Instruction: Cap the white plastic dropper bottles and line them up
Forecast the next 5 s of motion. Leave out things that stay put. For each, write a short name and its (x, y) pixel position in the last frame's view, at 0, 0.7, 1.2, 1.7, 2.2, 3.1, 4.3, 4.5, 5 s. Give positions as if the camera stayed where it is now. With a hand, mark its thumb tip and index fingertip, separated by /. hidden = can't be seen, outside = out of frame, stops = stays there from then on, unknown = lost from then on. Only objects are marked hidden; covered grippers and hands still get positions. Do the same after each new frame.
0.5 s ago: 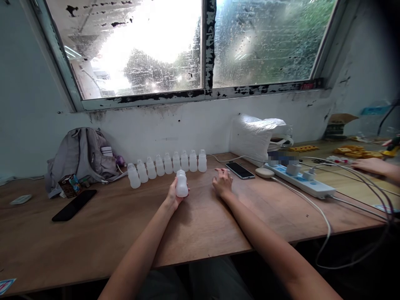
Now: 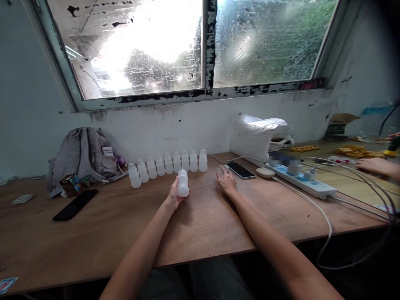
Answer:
white plastic dropper bottle: (182, 184) (191, 187) (185, 185) (181, 188) (181, 191) (192, 182) (217, 165) (215, 162) (212, 161)
clear plastic bottle cap: (226, 173) (198, 176) (197, 179) (193, 188) (193, 191) (200, 175) (218, 156) (216, 154) (213, 153)
left hand: (178, 176)/(187, 181) (195, 191)/(190, 185) (186, 186)/(183, 181) (180, 188)/(178, 185) (181, 189)/(179, 186) (190, 189)/(188, 180) (193, 195)/(188, 188) stops
right hand: (218, 173)/(220, 167) (204, 182)/(196, 172) (198, 185)/(196, 176) (193, 192)/(190, 182) (193, 194)/(189, 185) (197, 181)/(201, 167) (215, 172)/(218, 169) (213, 169)/(217, 166) (210, 172)/(217, 164)

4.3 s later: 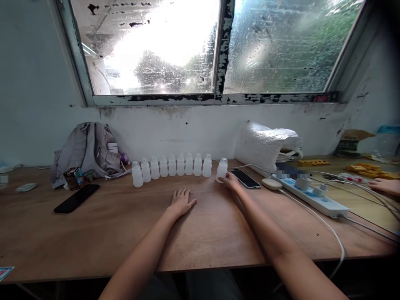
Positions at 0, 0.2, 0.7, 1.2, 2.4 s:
right hand: (219, 178)/(222, 175) (218, 175)/(221, 171) (214, 177)/(221, 170) (227, 179)/(235, 175) (228, 181)/(230, 184)

